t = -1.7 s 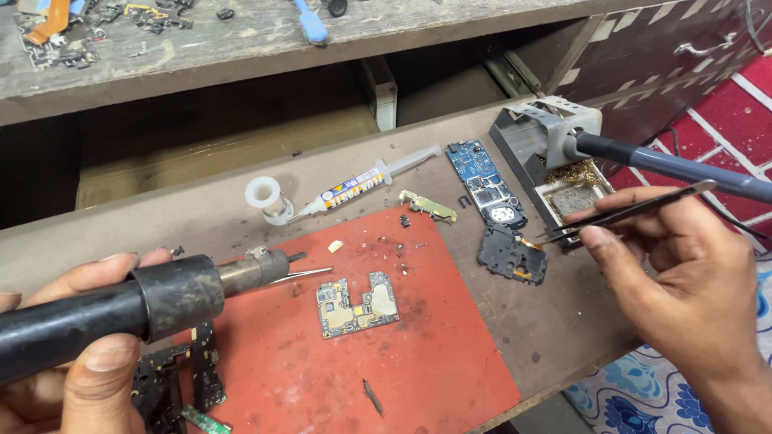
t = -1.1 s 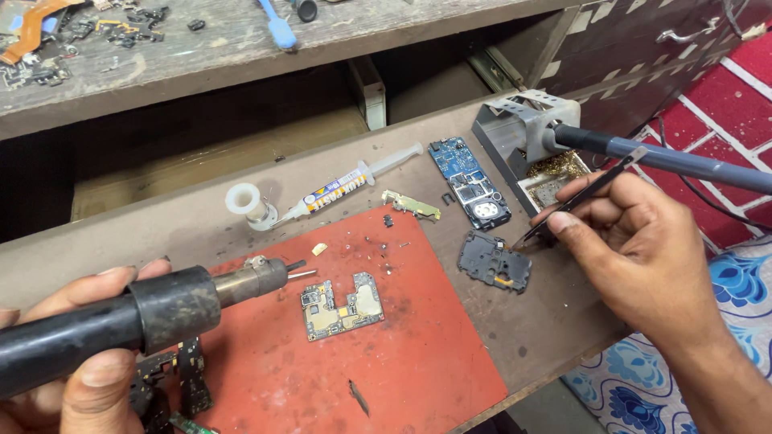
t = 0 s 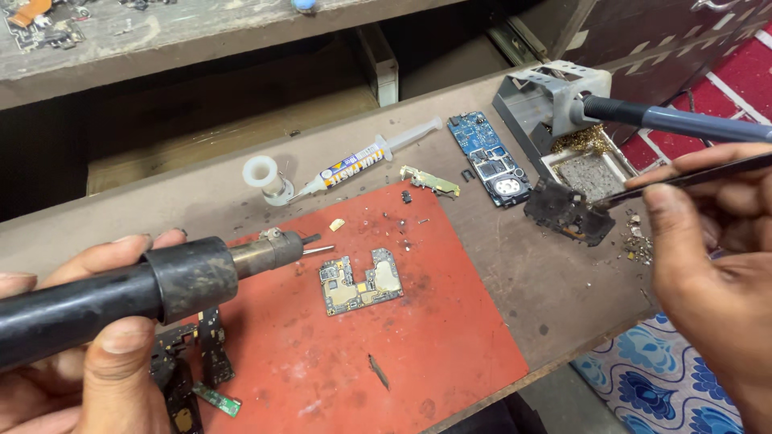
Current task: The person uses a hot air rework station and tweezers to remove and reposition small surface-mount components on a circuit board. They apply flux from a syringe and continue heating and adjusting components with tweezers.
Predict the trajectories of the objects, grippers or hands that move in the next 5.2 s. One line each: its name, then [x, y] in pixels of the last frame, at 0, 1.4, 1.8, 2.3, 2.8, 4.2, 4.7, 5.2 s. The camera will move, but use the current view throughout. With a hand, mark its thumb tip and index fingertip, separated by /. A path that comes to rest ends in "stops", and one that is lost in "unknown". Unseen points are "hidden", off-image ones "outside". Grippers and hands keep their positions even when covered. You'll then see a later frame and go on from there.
black hot air gun handpiece: [109, 301] [50, 333] [55, 331] [56, 333] [57, 331] [36, 339] stops
metal tweezers: [688, 180] [465, 187] [466, 187] [478, 180] [494, 176] [493, 172] [492, 166] [518, 159]
narrow yellow-green board strip: [431, 182] [431, 182] [431, 182] [431, 182] [431, 182] [431, 182] [435, 193] [456, 182]
left hand: [140, 309]/[40, 284] [155, 309]/[45, 282] [159, 311]/[47, 283] [161, 311]/[51, 284] [162, 312]/[50, 285] [149, 313]/[36, 286] stops
right hand: [658, 180]/[680, 155] [443, 212]/[445, 181] [446, 213]/[451, 183] [457, 199]/[464, 173] [471, 196]/[478, 167] [466, 188]/[474, 161] [469, 181]/[480, 158] [490, 164]/[504, 149]

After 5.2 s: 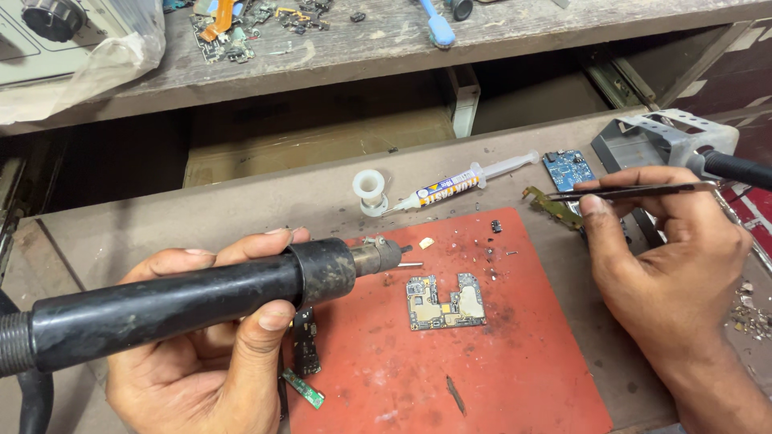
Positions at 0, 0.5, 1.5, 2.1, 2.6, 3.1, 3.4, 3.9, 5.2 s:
metal tweezers: [625, 192] [571, 172] [560, 175] [559, 176] [550, 170] [544, 165] [544, 166] [543, 163] [586, 187]
narrow yellow-green board strip: [552, 207] [536, 204] stops
right hand: [592, 194]/[611, 180] [548, 193]/[561, 162] [540, 194]/[552, 167] [538, 195]/[547, 168] [534, 188]/[533, 165] [533, 184]/[530, 165] [532, 184]/[530, 164] [531, 183]/[528, 162] [562, 206]/[569, 180]

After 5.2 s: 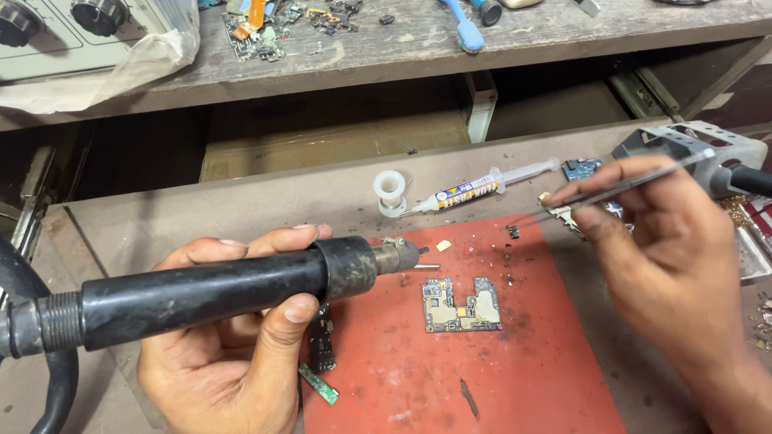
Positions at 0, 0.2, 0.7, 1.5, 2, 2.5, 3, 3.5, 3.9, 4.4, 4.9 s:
black hot air gun handpiece: [232, 287] [243, 285] [264, 284] [274, 285] [270, 285] [269, 283] [267, 283] [265, 283] [263, 285] [270, 292] [286, 289]
metal tweezers: [609, 192] [601, 230] [582, 245] [574, 258] [580, 236] [595, 245] [548, 258] [538, 263] [551, 280] [548, 308] [558, 309]
left hand: [308, 288]/[235, 247] [318, 289]/[250, 252] [332, 295]/[269, 242] [340, 298]/[281, 246] [335, 300]/[276, 245] [337, 297]/[277, 243] [334, 296]/[273, 242] [333, 297]/[271, 242] [330, 298]/[267, 246] [338, 304]/[277, 250] [346, 309]/[291, 254]
right hand: [583, 211]/[592, 184] [572, 247]/[584, 219] [556, 263]/[559, 237] [543, 278]/[546, 256] [557, 248]/[561, 227] [564, 260]/[577, 229] [527, 282]/[520, 255] [522, 284]/[520, 261] [518, 293]/[530, 272] [503, 303]/[524, 292] [517, 308]/[537, 294]

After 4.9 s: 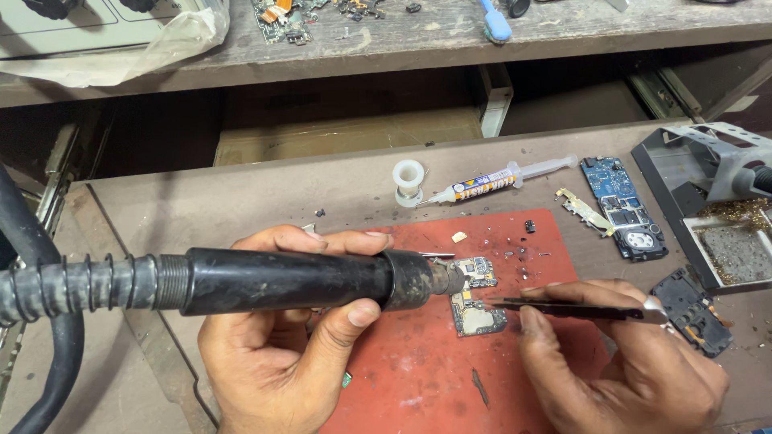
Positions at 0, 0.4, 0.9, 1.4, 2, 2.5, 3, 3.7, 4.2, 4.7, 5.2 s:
black hot air gun handpiece: [308, 280] [331, 277] [365, 251] [381, 226] [369, 227] [368, 218] [386, 220] [380, 221] [374, 227] [377, 223] [384, 222]
metal tweezers: [577, 311] [650, 245] [632, 266] [622, 275] [618, 273] [613, 273] [614, 273] stops
left hand: [365, 301]/[314, 245] [383, 301]/[335, 237] [429, 289]/[390, 213] [443, 268]/[364, 137] [442, 264]/[364, 143] [441, 258]/[352, 132] [451, 259]/[363, 132] [440, 264]/[357, 139] [443, 264]/[357, 144] [450, 257]/[366, 133] [449, 266]/[362, 137]
right hand: [534, 309]/[555, 295] [622, 258]/[642, 228] [594, 278]/[608, 246] [587, 287]/[603, 256] [578, 280]/[596, 251] [576, 281]/[595, 253] [578, 281]/[594, 254] stops

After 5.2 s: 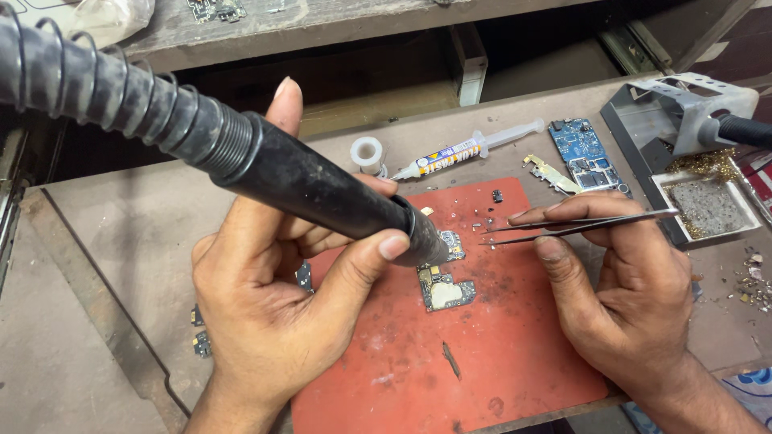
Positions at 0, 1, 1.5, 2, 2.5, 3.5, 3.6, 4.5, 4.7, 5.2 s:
black hot air gun handpiece: [316, 190] [301, 190] [323, 199] [308, 193] [304, 191] [318, 191] [320, 190] [299, 197] stops
metal tweezers: [579, 227] [579, 228] [581, 227] [579, 226] [579, 226] [581, 228] [580, 228] [578, 215] [577, 205] [574, 204]
left hand: [391, 232]/[283, 99] [375, 230]/[267, 99] [392, 242]/[293, 112] [389, 228]/[279, 96] [384, 226]/[278, 89] [390, 224]/[285, 95] [385, 230]/[286, 101] [369, 239]/[271, 117] [374, 233]/[270, 102] [366, 242]/[267, 120]
right hand: [544, 240]/[557, 212] [542, 240]/[556, 210] [543, 241]/[557, 211] [544, 239]/[554, 211] [543, 241]/[557, 211] [544, 242]/[559, 212] [543, 241]/[558, 211] [549, 231]/[558, 203] [551, 220]/[559, 193] [549, 222]/[553, 197]

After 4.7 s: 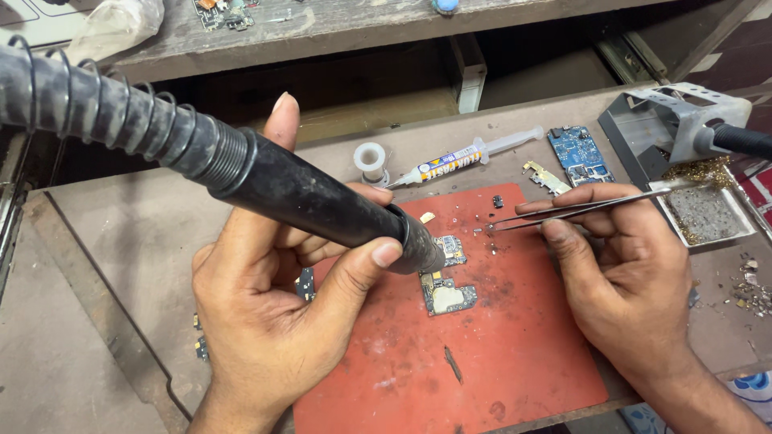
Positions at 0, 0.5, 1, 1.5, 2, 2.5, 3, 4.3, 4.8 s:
black hot air gun handpiece: [308, 201] [307, 201] [304, 203] [282, 191] [260, 190] stops
metal tweezers: [579, 210] [576, 209] [573, 208] [560, 214] [536, 232] [534, 233] [533, 233] [529, 243] [542, 229]
left hand: [382, 235]/[282, 108] [374, 245]/[279, 125] [380, 236]/[282, 112] [360, 228]/[251, 112] [349, 217]/[227, 104] [347, 217]/[220, 102] [343, 224]/[225, 115] [352, 221]/[241, 118] [351, 225]/[240, 116]
right hand: [553, 225]/[562, 198] [551, 226]/[556, 202] [553, 226]/[558, 201] [540, 232]/[544, 208] [520, 252]/[519, 227] [519, 255]/[519, 227] [516, 255]/[519, 224] [518, 260]/[516, 230] [518, 251]/[523, 226]

